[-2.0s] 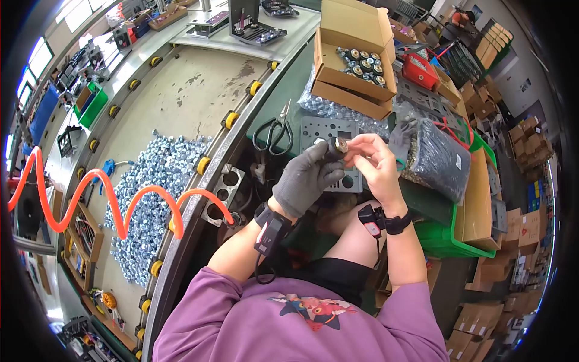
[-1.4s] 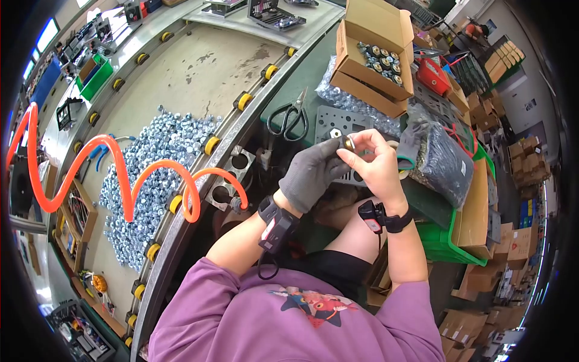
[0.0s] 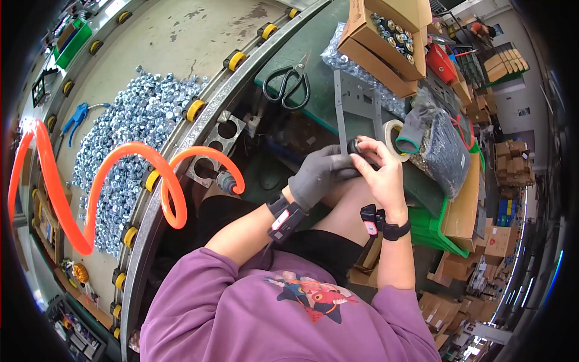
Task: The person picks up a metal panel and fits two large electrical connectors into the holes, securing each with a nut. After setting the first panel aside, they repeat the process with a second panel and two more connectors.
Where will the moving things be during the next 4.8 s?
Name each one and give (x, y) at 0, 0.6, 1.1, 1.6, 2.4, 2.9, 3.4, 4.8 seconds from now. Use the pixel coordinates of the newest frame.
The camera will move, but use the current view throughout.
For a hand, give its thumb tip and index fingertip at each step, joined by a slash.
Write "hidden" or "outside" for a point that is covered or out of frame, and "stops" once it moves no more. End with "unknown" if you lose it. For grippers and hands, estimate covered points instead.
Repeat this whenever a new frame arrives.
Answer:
gray metal panel: (360, 118) (358, 105) (360, 115) (372, 114) (385, 111) (361, 110) stops
black and brass connector: (353, 148) (349, 133) (352, 140) (362, 146) (371, 148) (329, 131) stops
silver hex nut: hidden (353, 131) (360, 138) (367, 146) (373, 148) (329, 131) stops
left hand: (348, 158)/(356, 148) (334, 137)/(346, 139) (341, 147)/(349, 149) (357, 160)/(363, 154) (360, 154)/(370, 147) (323, 135)/(328, 129) (306, 133)/(306, 127) (389, 135)/(389, 117)
right hand: (354, 156)/(359, 146) (355, 141)/(355, 128) (356, 141)/(366, 146) (366, 153)/(371, 147) (394, 175)/(390, 159) (425, 66)/(425, 57) (389, 51)/(388, 40) (407, 112)/(398, 128)

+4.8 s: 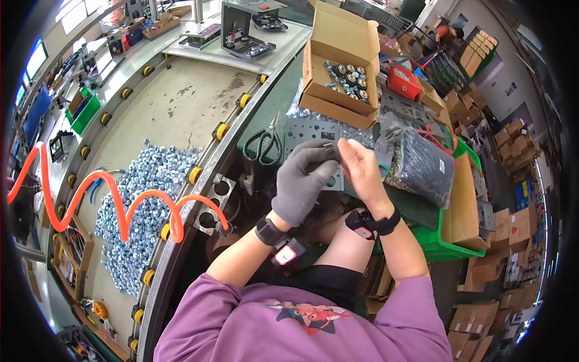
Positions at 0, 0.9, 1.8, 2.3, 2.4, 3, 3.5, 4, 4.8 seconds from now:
gray metal panel: (312, 149) (312, 149) (312, 149) (313, 166) (315, 166) (315, 169) (313, 162) (311, 162) (317, 160)
black and brass connector: (297, 177) (297, 177) (297, 177) (293, 183) (296, 181) (298, 188) (300, 193) (295, 192) (301, 196)
black and brass connector: (333, 154) (321, 141) (321, 181) (328, 193) (330, 194) (338, 192) (337, 194) (338, 195) (345, 194)
silver hex nut: (297, 177) (297, 177) (297, 177) (293, 182) (296, 180) (298, 188) (301, 193) (296, 192) (302, 196)
silver hex nut: hidden (320, 144) (335, 181) (338, 208) (341, 209) (352, 194) (357, 199) stops
left hand: (333, 167)/(330, 153) (325, 154)/(328, 142) (316, 182)/(328, 181) (330, 210)/(332, 202) (329, 211)/(333, 203) (321, 197)/(332, 200) (328, 204)/(339, 204) (322, 204)/(339, 202) (336, 218)/(341, 205)
right hand: (342, 143)/(343, 159) (362, 145)/(374, 119) (330, 183)/(335, 171) (326, 212)/(333, 203) (326, 214)/(334, 206) (338, 200)/(343, 193) (341, 202)/(343, 193) (343, 205)/(341, 187) (344, 201)/(352, 192)

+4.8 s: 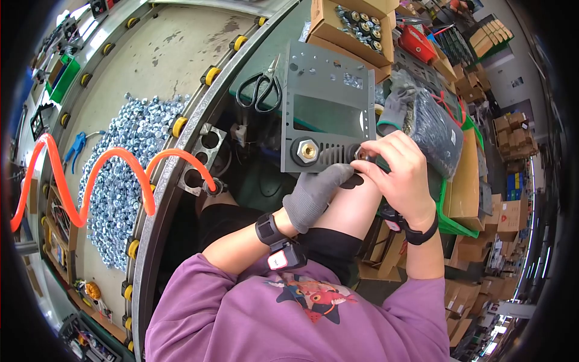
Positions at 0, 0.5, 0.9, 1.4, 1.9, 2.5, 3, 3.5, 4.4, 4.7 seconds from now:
gray metal panel: (328, 109) (325, 105) (338, 106) (298, 68) (280, 104) (293, 199) (237, 200) (222, 200) (240, 200) (248, 208)
black and brass connector: (306, 151) (303, 149) (316, 136) (266, 99) (234, 142) (261, 218) (222, 219) (213, 217) (228, 215) (234, 225)
black and brass connector: (359, 153) (358, 148) (373, 136) (332, 102) (309, 154) (297, 233) (249, 219) (237, 215) (252, 215) (261, 227)
silver hex nut: (307, 151) (304, 149) (316, 136) (266, 99) (234, 142) (261, 218) (222, 219) (213, 217) (228, 215) (234, 225)
silver hex nut: (361, 154) (368, 160) hidden hidden hidden (255, 173) (255, 173) hidden hidden (301, 192)
left hand: (346, 180)/(354, 166) (347, 172)/(354, 166) (356, 146)/(377, 142) (309, 113)/(324, 115) (284, 169)/(299, 166) (285, 236)/(290, 230) (240, 226)/(242, 222) (228, 220)/(231, 219) (244, 221)/(246, 219) (254, 233)/(259, 221)
right hand: (360, 161)/(371, 151) (383, 164)/(375, 150) (380, 165)/(387, 140) (385, 152)/(386, 143) (391, 140)/(393, 143) (376, 165)/(380, 165) (265, 198)/(265, 193) (251, 182)/(251, 178) (300, 207)/(303, 206) (299, 215)/(300, 204)

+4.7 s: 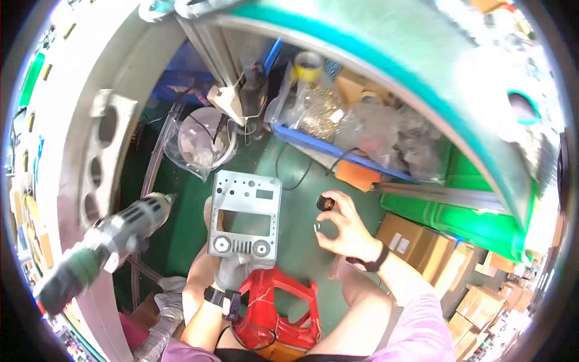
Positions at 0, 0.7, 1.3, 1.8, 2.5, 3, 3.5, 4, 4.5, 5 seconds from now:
gray metal panel: (245, 217) (208, 291) outside outside outside hidden (558, 185) stops
black and brass connector: (222, 243) (188, 331) outside outside outside hidden hidden hidden hidden hidden
black and brass connector: (261, 248) (243, 342) outside outside outside hidden hidden hidden hidden hidden
black and brass connector: (325, 203) (427, 34) stops
silver hex nut: (222, 243) (188, 331) outside outside outside hidden hidden hidden hidden hidden
silver hex nut: (317, 227) outside hidden hidden hidden hidden hidden hidden hidden hidden
left hand: (249, 258)/(259, 238) (226, 352)/(248, 338) outside outside outside (282, 305)/(283, 294) (320, 295)/(321, 286) (343, 192)/(331, 177) (253, 211)/(261, 193) (344, 271)/(355, 210)
right hand: (319, 236)/(321, 221) outside/(431, 356) outside unknown

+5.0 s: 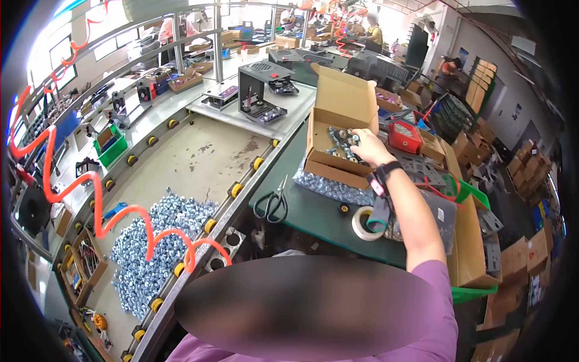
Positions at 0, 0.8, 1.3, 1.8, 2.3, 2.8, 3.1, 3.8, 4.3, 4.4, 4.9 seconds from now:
gray metal panel: (414, 170) (414, 170) (403, 164) (406, 130) (305, 233) (318, 228) (310, 223) (324, 226) (329, 225) stops
black and brass connector: (344, 208) (344, 208) (344, 208) (344, 208) (344, 208) (344, 208) (344, 208) (335, 199) (352, 203) (360, 211) (358, 235)
black and brass connector: (354, 139) (355, 198) (352, 201) (348, 204) stops
left hand: (306, 268)/(308, 259) (347, 220)/(344, 195) (349, 211)/(354, 197) (343, 210)/(336, 185) (300, 256)/(309, 241) (305, 258)/(303, 238) (295, 252)/(282, 235) (297, 244)/(294, 229) (303, 236)/(297, 221) (324, 241)/(321, 223) (354, 251)/(352, 236)
right hand: (353, 147)/(353, 130) (357, 207)/(356, 197) (416, 174)/(416, 172) (417, 147)/(420, 144) (365, 291)/(370, 277) (398, 339)/(409, 319) (345, 248)/(350, 241) (330, 207)/(334, 191) (343, 211)/(350, 194) (348, 218)/(358, 200) (359, 243)/(360, 224)

